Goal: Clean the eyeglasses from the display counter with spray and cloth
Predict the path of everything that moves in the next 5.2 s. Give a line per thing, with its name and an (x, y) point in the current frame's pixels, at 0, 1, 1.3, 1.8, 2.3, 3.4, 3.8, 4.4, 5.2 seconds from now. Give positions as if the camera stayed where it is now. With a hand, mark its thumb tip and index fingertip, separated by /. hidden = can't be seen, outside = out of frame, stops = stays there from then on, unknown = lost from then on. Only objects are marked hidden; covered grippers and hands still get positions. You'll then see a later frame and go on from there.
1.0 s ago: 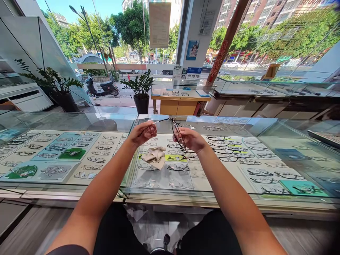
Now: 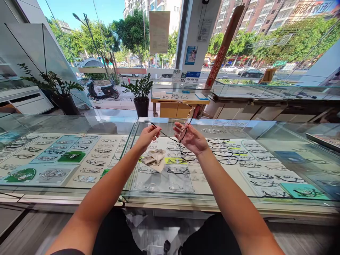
black-rimmed eyeglasses: (184, 127) (183, 126) (175, 128) (171, 132) (169, 134) (174, 131) (174, 131) (179, 128) (179, 128)
small clear spray bottle: hidden (149, 129) (154, 131) (153, 135) (156, 138) (145, 130) stops
left hand: (163, 128)/(160, 131) (155, 133)/(152, 130) (153, 122)/(155, 131) (156, 123)/(157, 139) (162, 129)/(157, 140) (148, 130)/(148, 130) (148, 132)/(147, 131) (152, 127)/(150, 124) (162, 138)/(162, 138)
right hand: (187, 125)/(185, 128) (182, 128)/(182, 128) (172, 132)/(174, 133) (168, 135)/(171, 137) (167, 137)/(169, 139) (172, 132)/(175, 133) (172, 132)/(174, 134) (177, 129)/(178, 130) (176, 129)/(178, 130)

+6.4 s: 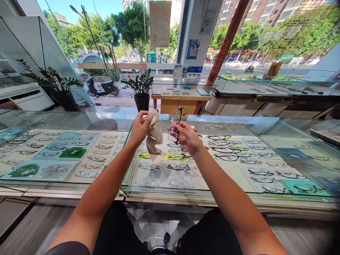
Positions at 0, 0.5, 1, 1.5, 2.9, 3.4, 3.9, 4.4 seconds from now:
black-rimmed eyeglasses: (178, 125) (179, 125) (177, 125) (177, 124) (176, 123) (178, 132) stops
beige cleaning cloth: (155, 137) (161, 142) (161, 145) (162, 146) (167, 143) (160, 147) stops
left hand: (154, 114)/(149, 116) (164, 125)/(158, 126) (168, 127)/(162, 125) (171, 139)/(166, 132) (174, 132)/(170, 137) (174, 138)/(166, 143) (174, 139)/(167, 145) (174, 141)/(169, 146)
right hand: (176, 126)/(177, 128) (177, 124)/(177, 126) (174, 125)/(176, 127) (174, 125)/(176, 127) (175, 125)/(174, 127) (165, 142)/(167, 142) unknown

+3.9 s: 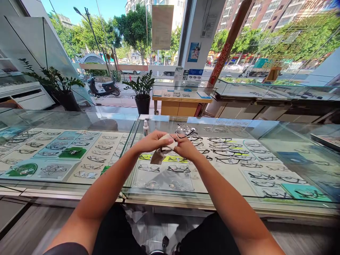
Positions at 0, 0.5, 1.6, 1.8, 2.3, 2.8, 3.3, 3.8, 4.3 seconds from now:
black-rimmed eyeglasses: (179, 135) (179, 136) (165, 125) (163, 123) (163, 125) (162, 132) (161, 132) (164, 126) (173, 125)
beige cleaning cloth: (160, 149) (161, 150) (159, 149) (157, 149) (154, 152) (154, 154) (154, 154) (155, 155) (163, 145)
left hand: (175, 141)/(168, 147) (175, 142)/(170, 148) (162, 123)/(154, 135) (161, 120)/(152, 133) (159, 121)/(152, 134) (156, 128)/(148, 140) (155, 129)/(148, 141) (158, 122)/(152, 137) (174, 134)/(171, 136)

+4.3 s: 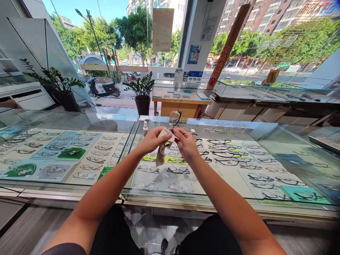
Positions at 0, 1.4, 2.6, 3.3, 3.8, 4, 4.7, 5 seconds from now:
black-rimmed eyeglasses: (173, 126) (172, 134) (165, 138) (165, 139) (178, 128) (179, 128) (179, 128) (176, 131)
beige cleaning cloth: (163, 146) (164, 138) (161, 138) (161, 141) (155, 141) (157, 152) stops
left hand: (174, 135)/(170, 137) (161, 121)/(166, 125) (166, 125)/(159, 121) (165, 125)/(159, 119) (157, 121)/(158, 127) (159, 123)/(161, 127) (152, 128)/(160, 123) (158, 129)/(163, 121)
right hand: (174, 130)/(172, 131) (170, 134)/(169, 137) (163, 140)/(162, 144) (164, 140)/(163, 144) (177, 130)/(177, 135) (178, 128)/(178, 133) (177, 129)/(177, 134) (175, 132)/(176, 138)

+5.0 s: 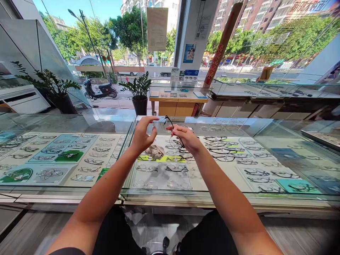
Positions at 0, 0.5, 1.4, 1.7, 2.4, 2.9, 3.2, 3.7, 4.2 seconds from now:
black-rimmed eyeglasses: (173, 130) (171, 132) (169, 74) (171, 75) (173, 77) (174, 74) (174, 74) (175, 74) (176, 76)
left hand: (155, 128)/(159, 120) (169, 140)/(164, 122) (161, 84)/(137, 63) (163, 85)/(144, 62) (162, 88)/(146, 64) (165, 85)/(147, 67) (167, 85)/(148, 65) (168, 83)/(149, 61) (170, 85)/(149, 66)
right hand: (172, 131)/(173, 136) (171, 134)/(174, 141) (185, 92)/(201, 58) (187, 92)/(197, 67) (189, 94)/(198, 71) (190, 89)/(200, 71) stops

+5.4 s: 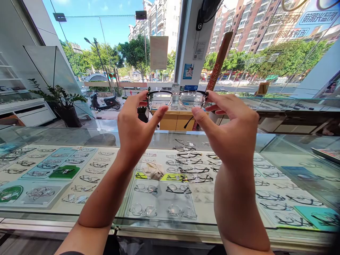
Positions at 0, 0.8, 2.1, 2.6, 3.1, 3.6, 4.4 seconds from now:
left hand: (168, 108)/(155, 93) (166, 108)/(154, 92) (169, 112)/(150, 87) (168, 111)/(150, 87) (169, 108)/(150, 89) (168, 109)/(148, 89) (159, 107)/(148, 89)
right hand: (194, 109)/(198, 90) (193, 109)/(199, 90) (193, 112)/(199, 92) (194, 110)/(201, 90) (194, 110)/(198, 93) (191, 110)/(196, 95) (192, 109)/(193, 95)

